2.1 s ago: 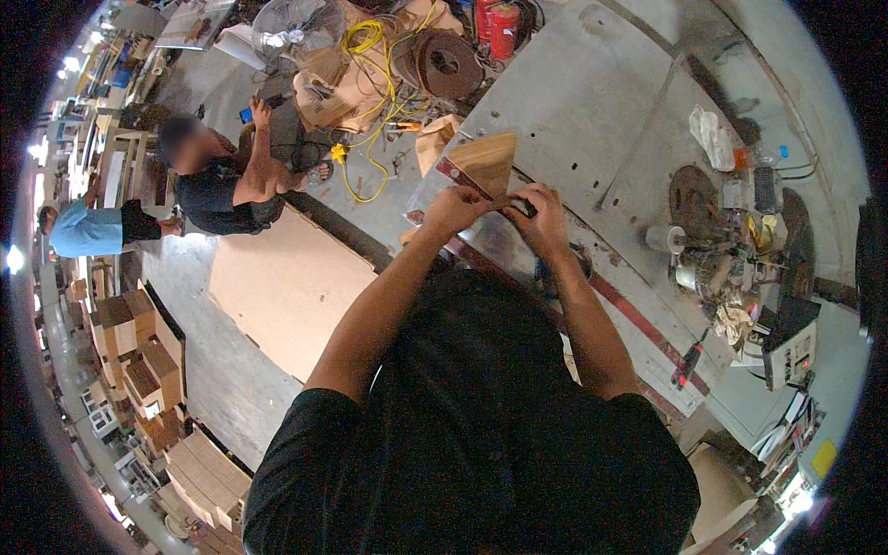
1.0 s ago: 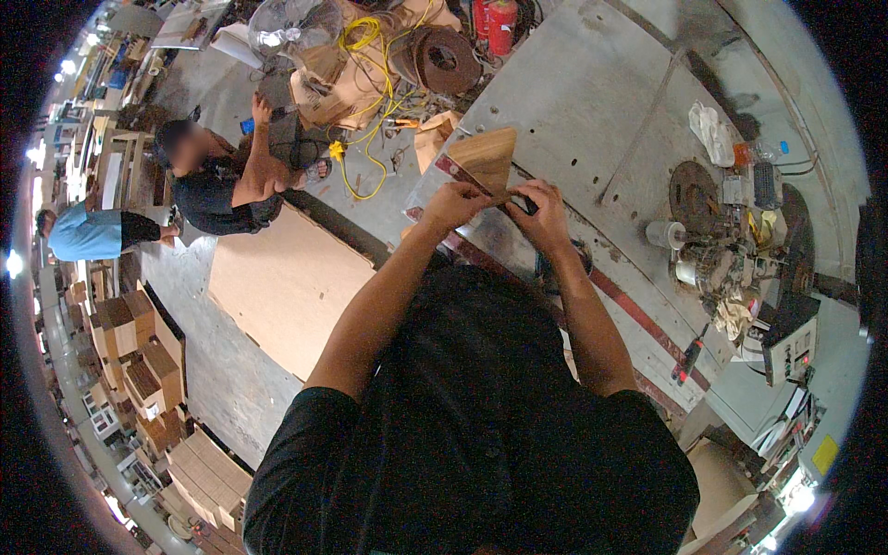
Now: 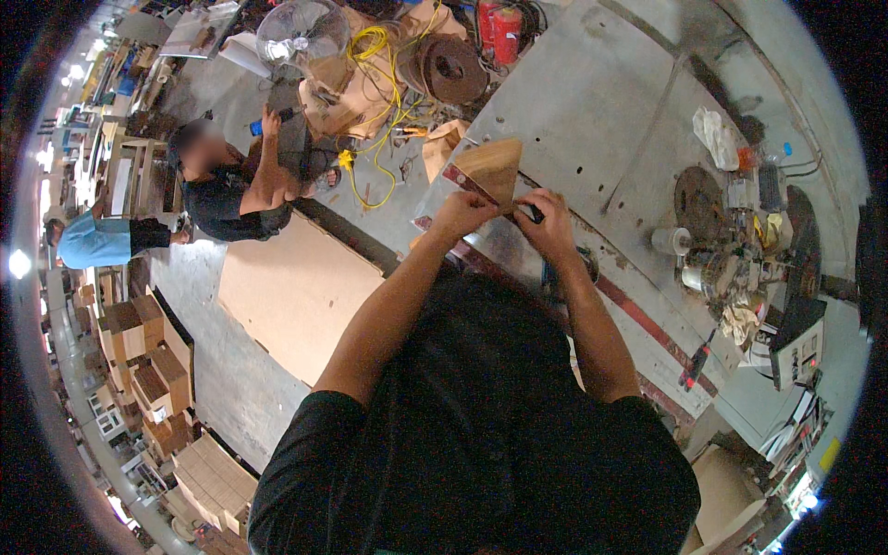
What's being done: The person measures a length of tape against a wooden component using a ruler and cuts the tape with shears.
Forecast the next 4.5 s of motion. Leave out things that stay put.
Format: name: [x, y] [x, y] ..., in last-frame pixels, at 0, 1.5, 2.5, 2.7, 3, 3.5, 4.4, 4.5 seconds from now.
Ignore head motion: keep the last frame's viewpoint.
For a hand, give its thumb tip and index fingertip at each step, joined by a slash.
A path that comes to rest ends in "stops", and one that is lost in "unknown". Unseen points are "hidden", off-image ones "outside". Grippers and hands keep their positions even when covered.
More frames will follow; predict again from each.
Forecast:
large shears with dark blue handles: [552, 276] [539, 237] [522, 265] [518, 265] [519, 265] [498, 266] stops
short wood-grain edge tape strip: [506, 208] [476, 224] [473, 217] [474, 214] [479, 210] [481, 210] stops
left hand: [499, 211]/[486, 216] [467, 228]/[465, 230] [466, 222]/[463, 225] [463, 219]/[463, 224] [465, 217]/[464, 221] [470, 217]/[470, 221] [478, 221]/[474, 227] [478, 222]/[475, 228]
right hand: [517, 214]/[522, 200] [537, 236]/[547, 213] [543, 301]/[537, 269] [527, 296]/[531, 270] [530, 275]/[532, 272] [507, 276]/[514, 270] [503, 270]/[507, 263] [502, 269]/[506, 262]

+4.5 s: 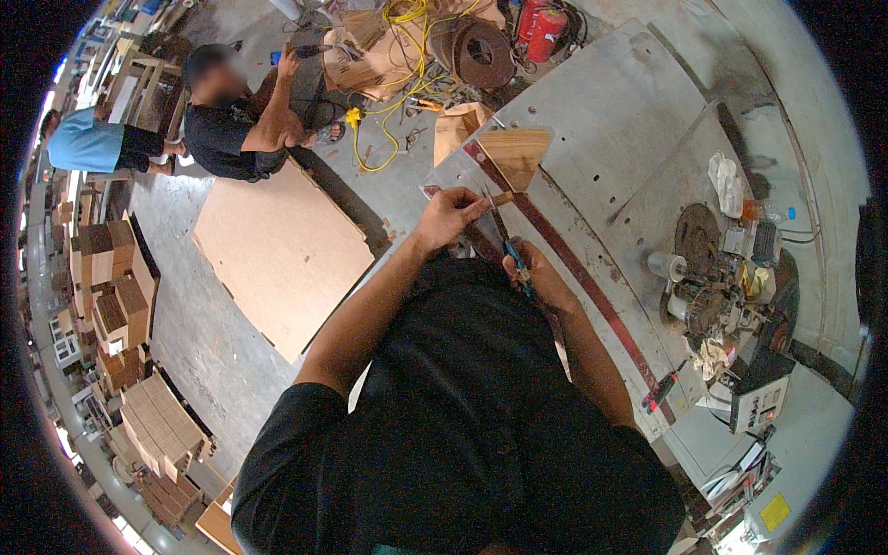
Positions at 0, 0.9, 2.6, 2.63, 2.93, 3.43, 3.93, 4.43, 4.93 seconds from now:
large shears with dark blue handles: [508, 246] [505, 250] [557, 243] [585, 261] stops
short wood-grain edge tape strip: [497, 198] [492, 204] [454, 207] [454, 206] [460, 203] [483, 206] [503, 211] [527, 195] [527, 193]
left hand: [487, 203]/[481, 210] [481, 206]/[476, 214] [459, 192]/[456, 202] [458, 193]/[455, 202] [456, 192]/[454, 200] [472, 199]/[464, 206] [487, 216]/[482, 217] [507, 204]/[498, 205] [509, 203]/[499, 203]
right hand: [502, 256]/[504, 250] [495, 258]/[504, 258] [557, 252]/[569, 240] [548, 243]/[556, 234] [482, 209]/[490, 198] [489, 205]/[487, 202] [504, 218]/[508, 210] [531, 192]/[530, 199] [528, 192]/[533, 200]

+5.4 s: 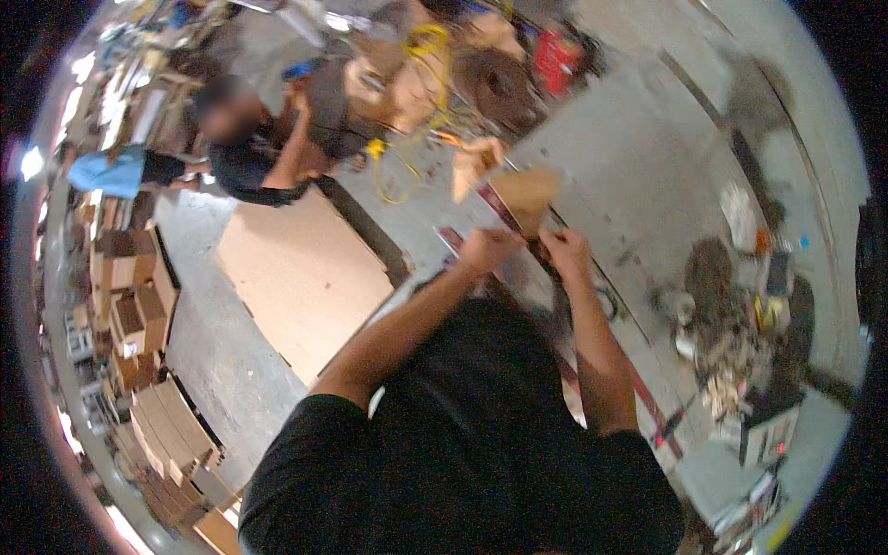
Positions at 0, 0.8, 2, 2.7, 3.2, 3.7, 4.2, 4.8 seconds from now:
short wood-grain edge tape strip: [531, 239] [494, 237] stops
short wood-grain edge tape strip: hidden hidden hidden [482, 249] [480, 254] [492, 254] [502, 242] [503, 243]
left hand: [523, 245]/[515, 244] [502, 218]/[492, 228] [474, 238]/[471, 234] [478, 253]/[476, 248] [479, 257]/[476, 252] [487, 260]/[484, 259] [489, 250]/[483, 249] [491, 247]/[483, 248]
right hand: [545, 232]/[550, 238] [532, 241]/[538, 245] [519, 225]/[526, 227] [512, 248]/[520, 231] [509, 249]/[519, 229] [501, 253]/[511, 253] [511, 248]/[522, 251] [586, 298]/[591, 292]

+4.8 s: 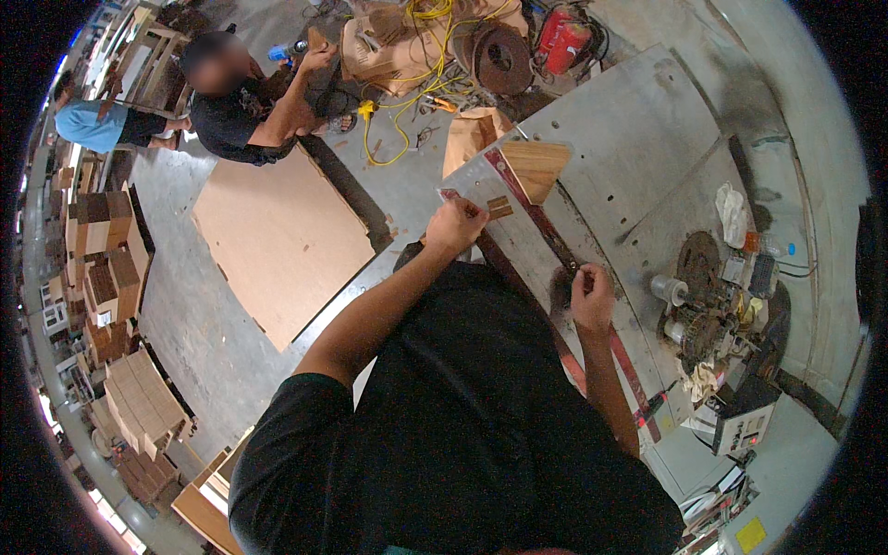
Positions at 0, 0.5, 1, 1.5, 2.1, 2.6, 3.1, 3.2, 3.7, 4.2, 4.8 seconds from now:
large shears with dark blue handles: [570, 262] [570, 262] [578, 273] [582, 275] [579, 274] [580, 276] [544, 276] [539, 274] [512, 260] [522, 251] [522, 252]
short wood-grain edge tape strip: [499, 212] [501, 213] [498, 212] [496, 212] [496, 211] [496, 211] [492, 206] [489, 205] [481, 212] [496, 210] [510, 206]
right hand: [580, 273]/[585, 268] [579, 278]/[584, 271] [585, 298]/[595, 280] [583, 299]/[596, 280] [581, 298]/[597, 276] [579, 302]/[597, 282] [530, 300]/[536, 282] [523, 297]/[529, 279] [498, 283]/[506, 261] [505, 270]/[508, 255] [507, 269]/[510, 258]

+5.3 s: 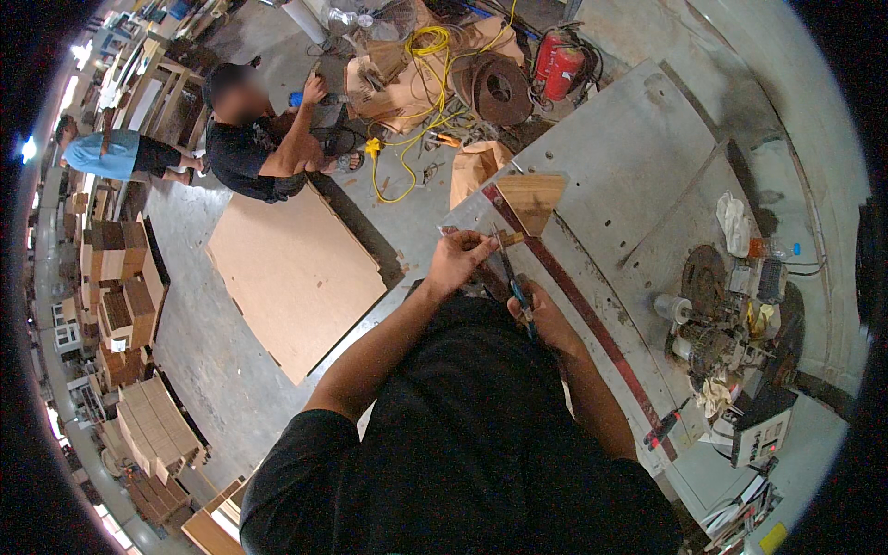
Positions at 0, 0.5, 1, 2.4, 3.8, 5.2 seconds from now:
large shears with dark blue handles: [515, 284] [511, 291] [506, 289] [560, 289] [570, 303] [570, 303]
short wood-grain edge tape strip: [509, 240] [510, 243] [503, 239] [465, 249] [502, 261] [489, 259]
left hand: [495, 242]/[489, 245] [495, 243]/[494, 247] [493, 243]/[487, 250] [471, 249]/[467, 240] [497, 263]/[486, 256] [490, 267]/[485, 261]
right hand: [512, 295]/[513, 284] [526, 289]/[515, 287] [525, 281]/[512, 292] [571, 301]/[581, 286] [520, 262]/[513, 258] [513, 263]/[507, 250]

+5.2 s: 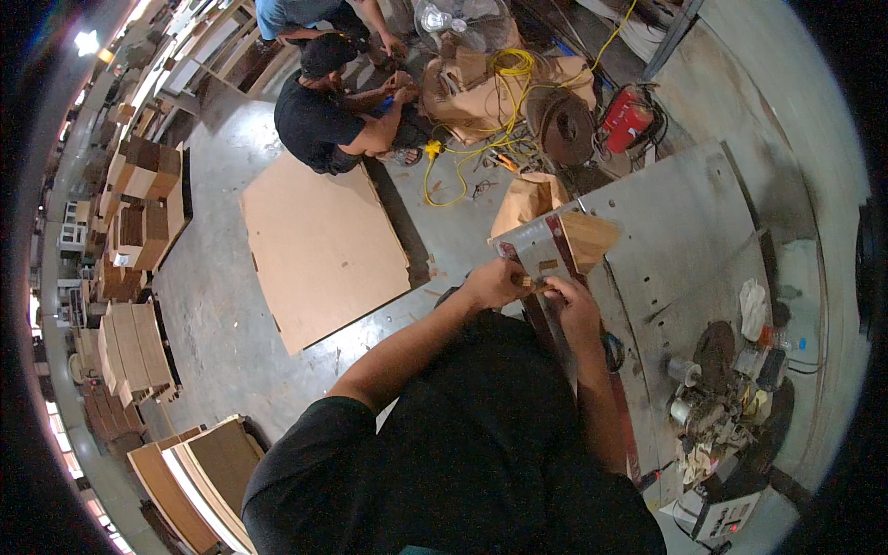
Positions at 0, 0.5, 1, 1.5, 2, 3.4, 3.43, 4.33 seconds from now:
short wood-grain edge tape strip: [531, 283] [529, 281] [530, 281] [528, 278] [530, 284] [539, 253] [539, 253] [566, 278]
left hand: [530, 291]/[525, 284] [530, 288]/[518, 283] [528, 287]/[517, 283] [526, 287]/[517, 282] [528, 288]/[516, 283] [526, 252]/[514, 251] [527, 253]/[514, 251] [553, 277]/[548, 272]
right hand: [554, 293]/[552, 279] [548, 291]/[550, 277] [545, 290]/[549, 278] [544, 290]/[550, 279] [552, 298]/[547, 280] [538, 300]/[546, 278] [539, 300]/[546, 278] [581, 285]/[588, 285]

